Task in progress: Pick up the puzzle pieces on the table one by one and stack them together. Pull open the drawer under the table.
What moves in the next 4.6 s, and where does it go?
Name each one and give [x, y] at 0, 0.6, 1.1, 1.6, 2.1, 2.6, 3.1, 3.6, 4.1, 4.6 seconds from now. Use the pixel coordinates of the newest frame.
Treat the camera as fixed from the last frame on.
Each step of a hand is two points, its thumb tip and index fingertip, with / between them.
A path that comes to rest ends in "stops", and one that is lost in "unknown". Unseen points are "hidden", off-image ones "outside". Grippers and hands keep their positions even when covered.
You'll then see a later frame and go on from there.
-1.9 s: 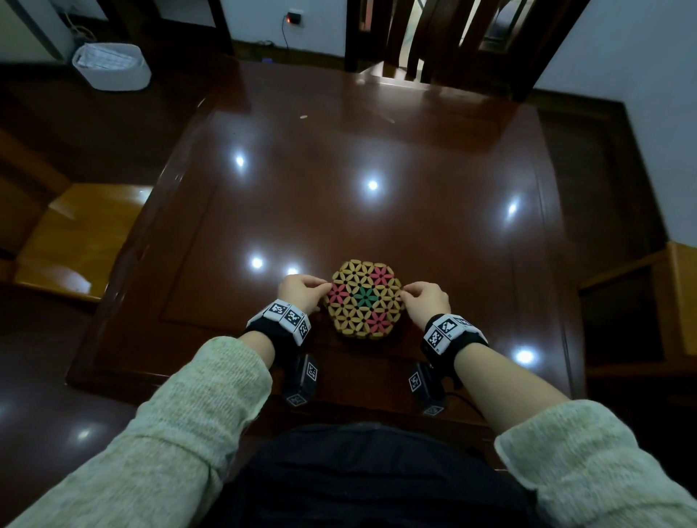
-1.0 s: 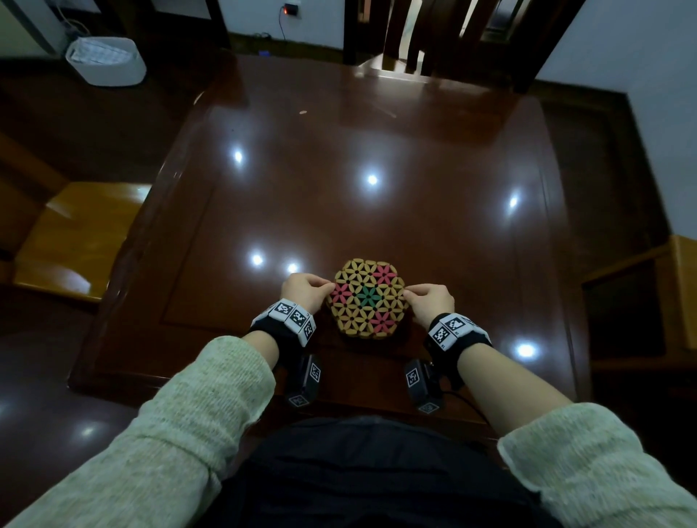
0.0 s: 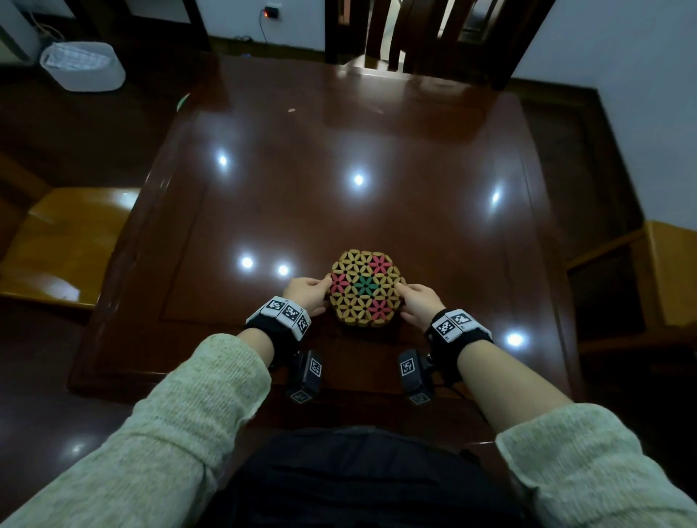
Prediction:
left hand: [332, 277]/[329, 285] [314, 317]/[317, 316] [294, 385]/[302, 394] [296, 431]/[301, 444] [297, 441]/[283, 432] [315, 434]/[309, 417] [308, 439]/[295, 409] [302, 436]/[296, 419] [270, 418]/[283, 410] [273, 426]/[274, 425]
right hand: [395, 284]/[401, 287] [399, 316]/[404, 310] [391, 368]/[386, 373] [363, 424]/[354, 435] [405, 424]/[381, 427] [375, 419]/[365, 414] [372, 445]/[379, 437] [371, 428]/[373, 423] [386, 430]/[383, 424] [393, 433]/[382, 429]

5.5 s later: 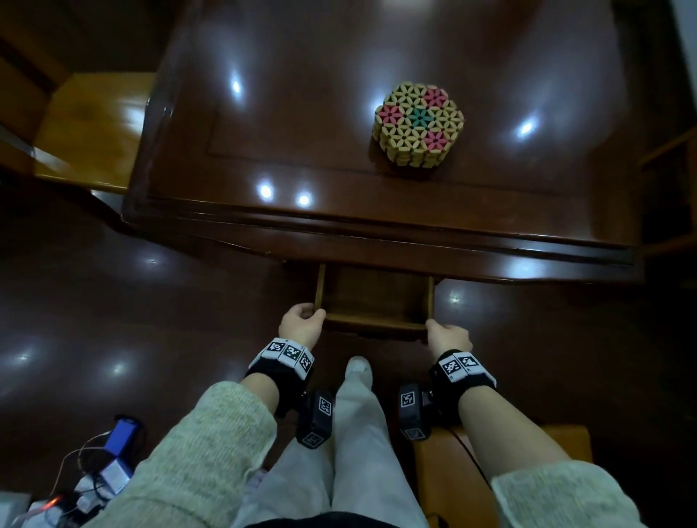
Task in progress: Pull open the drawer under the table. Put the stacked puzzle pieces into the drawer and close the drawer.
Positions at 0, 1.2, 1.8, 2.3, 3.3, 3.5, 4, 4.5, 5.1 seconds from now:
stack of flower-patterned wooden puzzle pieces: [418, 123] [418, 123] [418, 123] [418, 123] [413, 145] [405, 173] [399, 206] [401, 211] [403, 273]
small wooden drawer: [375, 298] [374, 315] stops
left hand: [323, 309]/[315, 302] [320, 342]/[311, 327] [316, 326]/[309, 311] [354, 195]/[350, 193] [394, 134]/[370, 142] [386, 164]/[363, 170] [381, 198]/[355, 199] [380, 205]/[352, 209] [364, 272]/[362, 277]
right hand: [428, 321]/[424, 330] [427, 359]/[429, 362] [429, 341]/[435, 348] [458, 184]/[456, 195] [436, 135]/[448, 142] [429, 165]/[440, 171] [423, 201]/[439, 203] [417, 207]/[430, 225] [421, 270]/[417, 282]

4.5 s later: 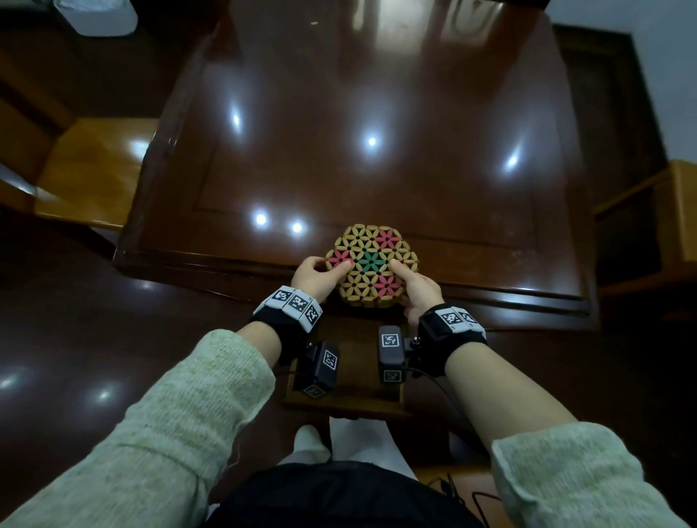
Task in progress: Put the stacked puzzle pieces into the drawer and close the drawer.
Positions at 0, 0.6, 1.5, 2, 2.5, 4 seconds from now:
stack of flower-patterned wooden puzzle pieces: [371, 265] [369, 328] [345, 354] [348, 349] [344, 352] [336, 354]
left hand: [350, 261]/[327, 261] [332, 326]/[333, 328] [312, 353]/[307, 355] unknown
right hand: [384, 263]/[400, 275] [385, 324]/[385, 332] [357, 348]/[364, 358] [355, 347]/[367, 356] [359, 350]/[383, 351] [363, 350]/[375, 340]

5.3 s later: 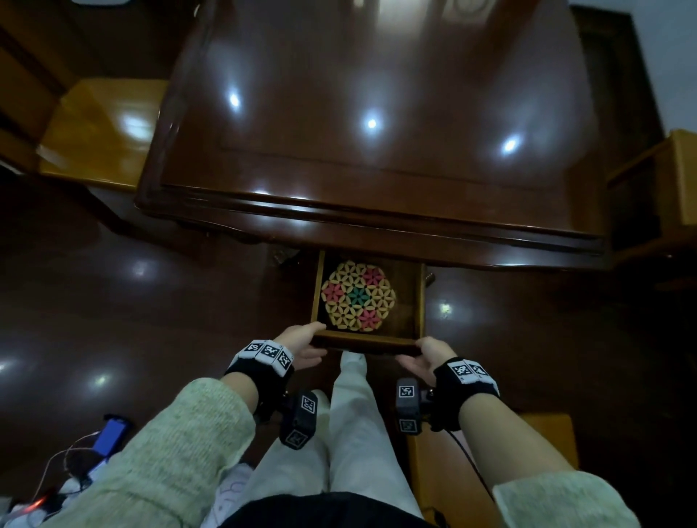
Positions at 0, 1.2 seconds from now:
left hand: [326, 324]/[319, 331] [330, 271]/[325, 258]
right hand: [408, 345]/[404, 345] [425, 269]/[416, 261]

